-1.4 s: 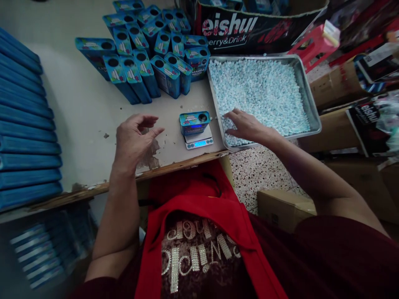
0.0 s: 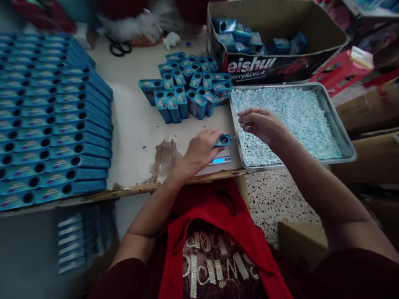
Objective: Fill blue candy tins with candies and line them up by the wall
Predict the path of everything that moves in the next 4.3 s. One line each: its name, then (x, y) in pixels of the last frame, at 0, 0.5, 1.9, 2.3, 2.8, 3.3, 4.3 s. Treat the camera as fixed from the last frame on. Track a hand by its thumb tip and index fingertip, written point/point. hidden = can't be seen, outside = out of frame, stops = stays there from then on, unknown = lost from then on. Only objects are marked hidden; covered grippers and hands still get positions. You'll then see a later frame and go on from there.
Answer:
blue candy tin: (221, 141) (67, 7) hidden hidden hidden hidden hidden
blue candy tin: (182, 102) (182, 100) (216, 140) stops
left hand: (220, 149)/(222, 137) (78, 25)/outside (151, 114)/(144, 103) (162, 151)/(161, 145) (162, 144)/(160, 145) (176, 156)/(175, 154) (185, 157)/(183, 155)
right hand: (236, 121)/(237, 117) (186, 92)/(179, 94) (230, 133)/(235, 129) (245, 106)/(239, 104) (232, 115)/(229, 110) unknown

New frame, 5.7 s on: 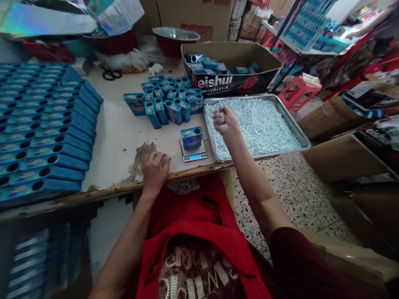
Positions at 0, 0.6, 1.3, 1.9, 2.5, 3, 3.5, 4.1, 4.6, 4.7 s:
blue candy tin: (191, 138) (191, 138) (191, 138) (191, 138) (191, 138) (193, 137) (192, 138) (101, 56) (92, 89) (90, 90)
handful of pale blue candies: (220, 117) (201, 115) (201, 114) (230, 127) (226, 127) (227, 129) hidden hidden hidden hidden
left hand: (167, 158)/(167, 157) (168, 158)/(169, 156) (167, 158)/(168, 157) (162, 149)/(162, 146) (185, 132)/(183, 131) (188, 132)/(187, 131) (184, 135)/(180, 121) (99, 63)/(94, 39) (100, 87)/(92, 81) (99, 91)/(92, 83)
right hand: (223, 96)/(221, 107) (200, 93)/(194, 108) (198, 89)/(193, 106) (226, 121)/(229, 116) (222, 124)/(221, 120) (221, 124)/(222, 123) (195, 126)/(193, 129) (218, 113)/(220, 117) (159, 109)/(158, 107) (142, 101)/(146, 103)

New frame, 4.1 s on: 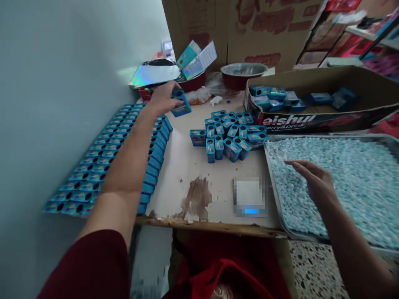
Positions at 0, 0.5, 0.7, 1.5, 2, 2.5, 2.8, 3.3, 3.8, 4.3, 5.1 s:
blue candy tin: (181, 102) (167, 122) (165, 122) hidden hidden hidden hidden hidden hidden hidden hidden
blue candy tin: (198, 137) (198, 137) (197, 137) (249, 183) (248, 182) (248, 182) (254, 179) (292, 177) (259, 179) (249, 187) (254, 190)
handful of pale blue candies: hidden hidden hidden hidden hidden (317, 175) (312, 179) (348, 177) hidden hidden hidden
left hand: (178, 107)/(178, 90) (172, 119)/(167, 115) (170, 122)/(167, 116) (179, 119)/(174, 109) (190, 187)/(189, 181) (228, 188)/(223, 165) (258, 187)/(255, 172) (297, 187)/(300, 172) (269, 187)/(255, 170) (250, 196)/(238, 175) (255, 187)/(254, 178)
right hand: (289, 162)/(287, 163) (217, 148)/(216, 144) (202, 137)/(204, 136) (257, 190)/(256, 188) (302, 209)/(306, 182) (313, 159)/(310, 166) (318, 160)/(309, 170) outside/(343, 160) unknown

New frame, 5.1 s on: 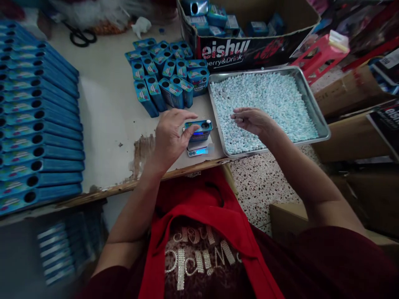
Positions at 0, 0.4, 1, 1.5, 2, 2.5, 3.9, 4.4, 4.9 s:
blue candy tin: (199, 130) (204, 131) (198, 131) (217, 116) (207, 110) (192, 118) hidden hidden hidden
blue candy tin: (145, 98) (145, 98) (145, 98) (145, 98) (145, 98) (145, 98) (200, 130) stops
left hand: (198, 126)/(197, 118) (216, 135)/(212, 121) (202, 136)/(197, 113) (215, 118)/(224, 114) (212, 116)/(206, 102) (195, 117)/(185, 105) unknown
right hand: (233, 116)/(234, 112) (224, 113)/(230, 114) (227, 116)/(230, 116) (229, 107)/(227, 114) (231, 105)/(231, 102) (226, 106)/(217, 100) (206, 134)/(207, 133) (234, 144)/(230, 129) (256, 93)/(247, 102)

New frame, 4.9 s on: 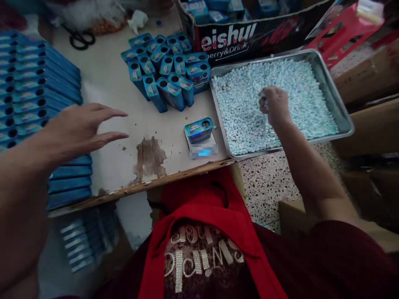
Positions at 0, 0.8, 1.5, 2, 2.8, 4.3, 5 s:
blue candy tin: (199, 130) (201, 131) (244, 92) (248, 97) (198, 121) (202, 129) (202, 129)
left hand: (126, 143)/(128, 117) (203, 138)/(195, 125) (244, 101)/(246, 105) (244, 93)/(247, 95) (199, 124)/(185, 112) (137, 157)/(124, 150) (184, 143)/(171, 128)
right hand: (264, 85)/(254, 96) (240, 94)/(242, 107) (245, 105)/(242, 103) (247, 104)/(245, 101) (239, 106)/(243, 101) (212, 105)/(213, 104) (221, 103)/(224, 101)

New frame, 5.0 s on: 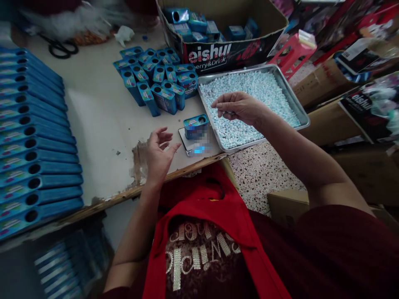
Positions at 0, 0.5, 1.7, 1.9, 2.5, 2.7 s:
blue candy tin: (196, 127) (212, 117) (197, 131) (197, 131) (196, 129) (213, 120)
left hand: (180, 142)/(167, 129) (206, 123)/(215, 117) (161, 130)/(145, 125) (160, 128)/(146, 125) (198, 134)/(188, 123) (207, 127)/(211, 122)
right hand: (212, 104)/(214, 102) (221, 105)/(219, 112) (223, 125)/(220, 118) (223, 123)/(220, 121) (220, 121)/(221, 119) (218, 107)/(216, 119)

